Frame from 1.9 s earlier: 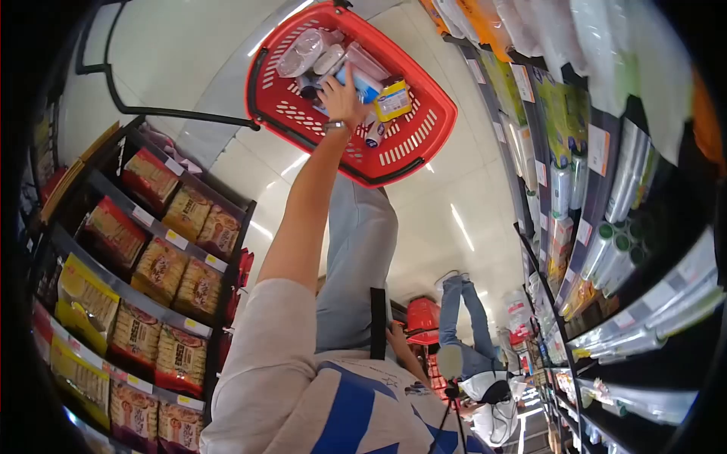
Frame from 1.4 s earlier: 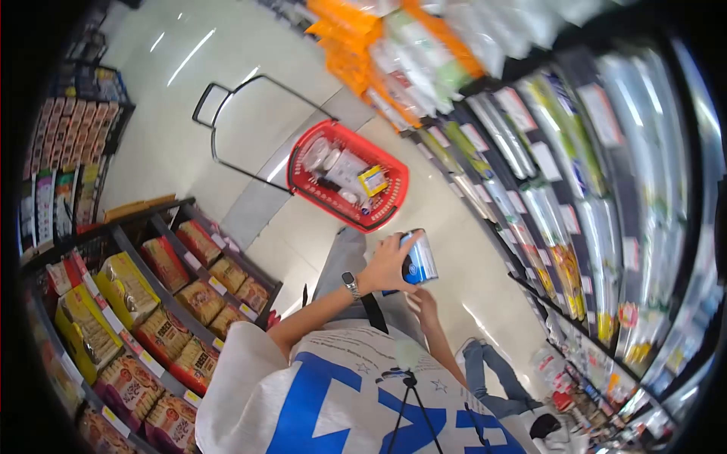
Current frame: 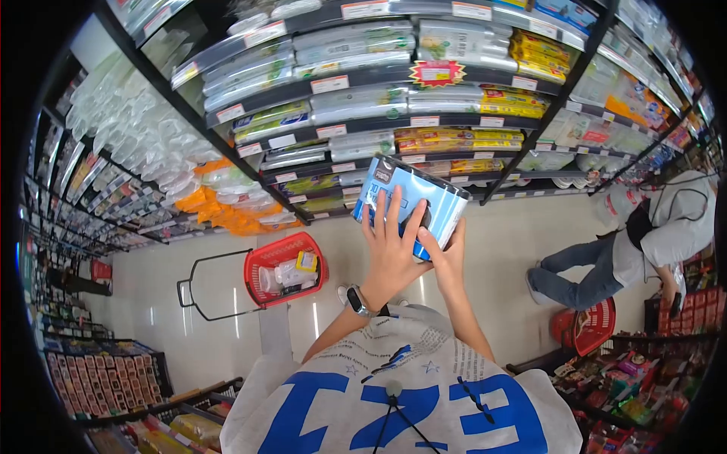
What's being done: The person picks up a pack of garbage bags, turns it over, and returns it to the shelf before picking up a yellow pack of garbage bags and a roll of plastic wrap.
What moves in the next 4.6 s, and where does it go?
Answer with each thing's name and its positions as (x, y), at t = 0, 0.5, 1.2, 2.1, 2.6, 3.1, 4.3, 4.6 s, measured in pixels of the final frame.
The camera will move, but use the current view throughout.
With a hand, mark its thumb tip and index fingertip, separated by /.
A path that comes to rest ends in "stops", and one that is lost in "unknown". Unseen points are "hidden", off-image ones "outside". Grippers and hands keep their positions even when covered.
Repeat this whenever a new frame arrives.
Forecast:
blue pack of garbage bags: (411, 207) (293, 213) (288, 187) (335, 202) (390, 202) (419, 202) (267, 227) (245, 241)
left hand: (438, 256)/(424, 204) (334, 247)/(301, 207) (178, 195)/(208, 168) (232, 161)/(271, 143) (278, 163)/(321, 144) (371, 207)/(391, 199) (228, 243)/(244, 226) (208, 259)/(219, 241)
right hand: (424, 230)/(442, 217) (311, 236)/(329, 196) (303, 205)/(307, 199) (354, 225)/(356, 215) (417, 221)/(420, 208) (455, 219)/(448, 208) (332, 171)/(311, 153) (290, 193)/(275, 181)

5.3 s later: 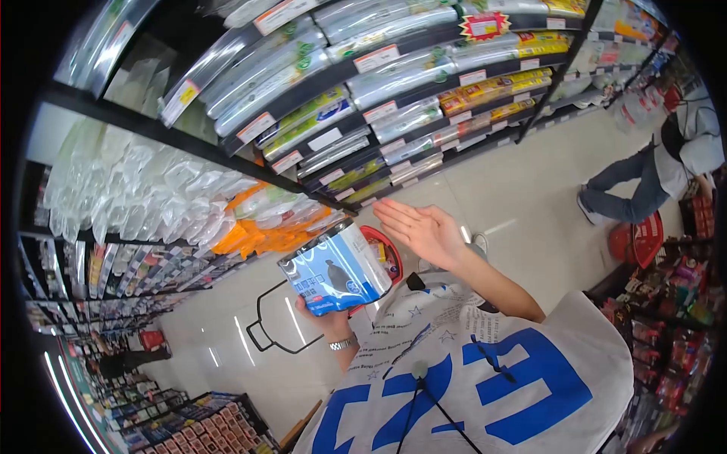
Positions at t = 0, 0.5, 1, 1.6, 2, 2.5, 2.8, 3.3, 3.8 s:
blue pack of garbage bags: (335, 269) (464, 210) (579, 178) (582, 172) (554, 164) (515, 172) (533, 178) (347, 279) (319, 283)
left hand: (298, 297)/(306, 271) (383, 226)/(414, 201) (486, 157)/(492, 134) (462, 147)/(482, 122) (415, 194)/(435, 159) (454, 255)/(453, 208) (428, 278)/(419, 228) (309, 297)/(315, 280) (285, 312)/(290, 294)
right hand: (422, 209)/(386, 203) (506, 192)/(486, 194) (614, 186)/(594, 173) (615, 175)/(594, 161) (591, 163)/(566, 151) (560, 166)/(531, 151) (560, 186)/(523, 160) (424, 231)/(391, 228) unknown

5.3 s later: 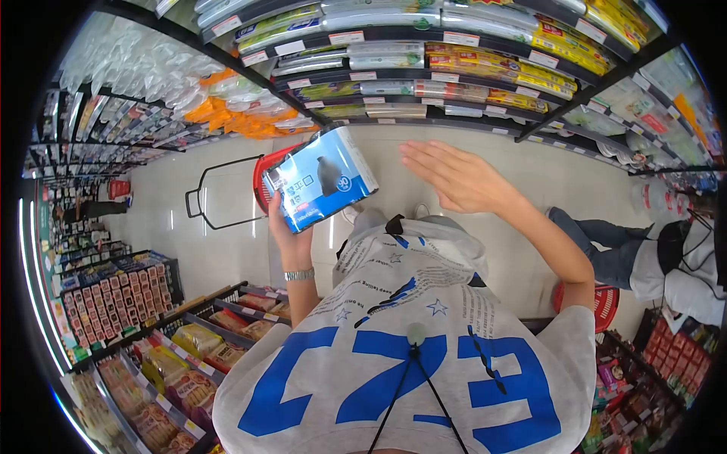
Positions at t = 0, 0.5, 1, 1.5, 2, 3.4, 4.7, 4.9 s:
blue pack of garbage bags: (320, 179) (342, 186) (320, 171) (290, 169) (267, 170) (374, 118) (244, 158) (234, 159)
left hand: (276, 193)/(287, 176) (351, 220)/(349, 177) (327, 207)/(327, 163) (287, 198)/(282, 156) (265, 191)/(261, 157) (316, 113)/(332, 109) (199, 169)/(216, 148) (195, 165)/(209, 145)
right hand: (442, 190)/(407, 157) (400, 162)/(368, 122) (353, 170)/(336, 131) (305, 170)/(291, 131) (285, 167)/(269, 134) (432, 129)/(418, 121) (311, 177)/(292, 139) (286, 185)/(265, 154)

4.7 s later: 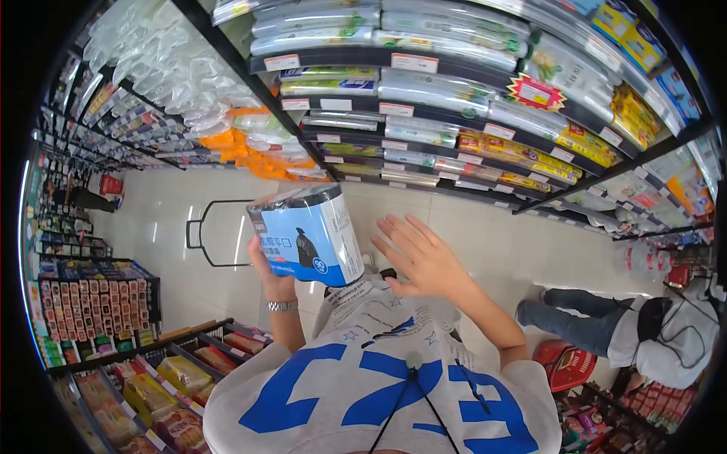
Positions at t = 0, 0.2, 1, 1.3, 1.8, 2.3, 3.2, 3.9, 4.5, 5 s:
blue pack of garbage bags: (304, 234) (287, 228) (260, 201) (280, 197) (360, 218) (478, 263) (483, 246) (353, 204) (304, 198) (365, 214)
left hand: (252, 235)/(271, 214) (240, 223)/(257, 203) (219, 196)/(237, 184) (268, 204)/(263, 186) (342, 225)/(341, 199) (404, 245)/(428, 228) (443, 286)/(429, 206) (304, 232)/(297, 171) (260, 227)/(258, 170) (173, 268)/(167, 240)
right hand: (392, 277)/(379, 239) (361, 278)/(343, 244) (304, 244)/(292, 211) (296, 239)/(286, 193) (351, 260)/(337, 217) (456, 319)/(532, 262) (480, 289)/(529, 237) (402, 238)/(403, 212) (347, 229)/(367, 202) (382, 244)/(400, 218)

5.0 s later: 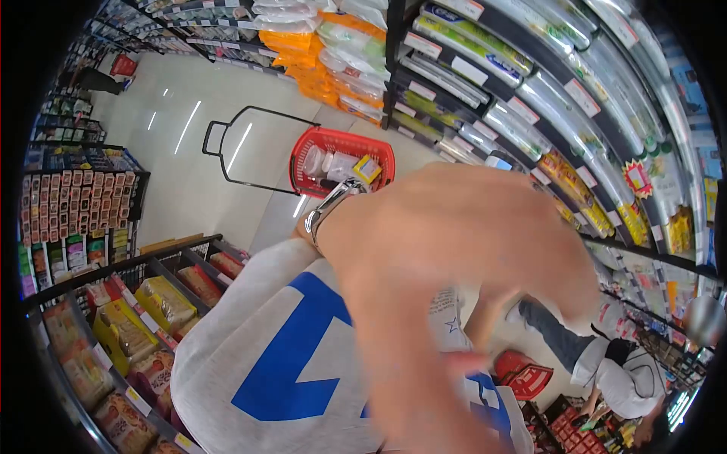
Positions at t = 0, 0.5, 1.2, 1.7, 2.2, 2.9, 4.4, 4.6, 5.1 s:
blue pack of garbage bags: (520, 231) (544, 260) (571, 310) (576, 312) (574, 275) (515, 207) (560, 314) (568, 415) (578, 425)
left hand: (489, 350)/(548, 322) (596, 405)/(633, 382) (607, 299)/(607, 288) (565, 259)/(547, 283) (567, 258)/(565, 231) (458, 179)/(463, 164) (490, 331)/(518, 272) (607, 365)/(587, 354) (603, 386)/(593, 366)
right hand: (520, 264)/(526, 238) (553, 300)/(557, 275) (572, 340)/(585, 320) (571, 336)/(589, 309) (568, 305)/(588, 285) (518, 250)/(566, 226) (549, 349)/(592, 334) (575, 403)/(595, 392) (583, 419)/(590, 413)

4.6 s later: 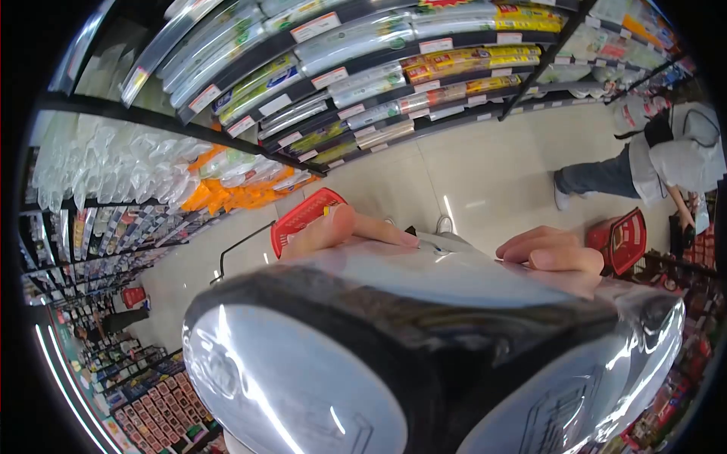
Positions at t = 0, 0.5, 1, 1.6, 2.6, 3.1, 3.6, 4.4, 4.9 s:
blue pack of garbage bags: (432, 346) (596, 314) (599, 184) (483, 187) (271, 228) (260, 228) (252, 214) (362, 153) outside
left hand: (355, 238)/(395, 234) (523, 238)/(537, 207) (564, 241)/(528, 122) (448, 269)/(379, 168) (237, 267)/(222, 225) (245, 254)/(219, 233) (240, 239)/(214, 219) (322, 188)/(305, 158) (212, 13)/(227, 14)
right hand: (509, 300)/(529, 257) (622, 284)/(630, 265) (633, 255)/(637, 193) (532, 267)/(562, 171) (313, 251)/(325, 195) (297, 238)/(297, 208) (288, 218)/(292, 192) (412, 158)/(431, 120) (501, 165)/(503, 125)

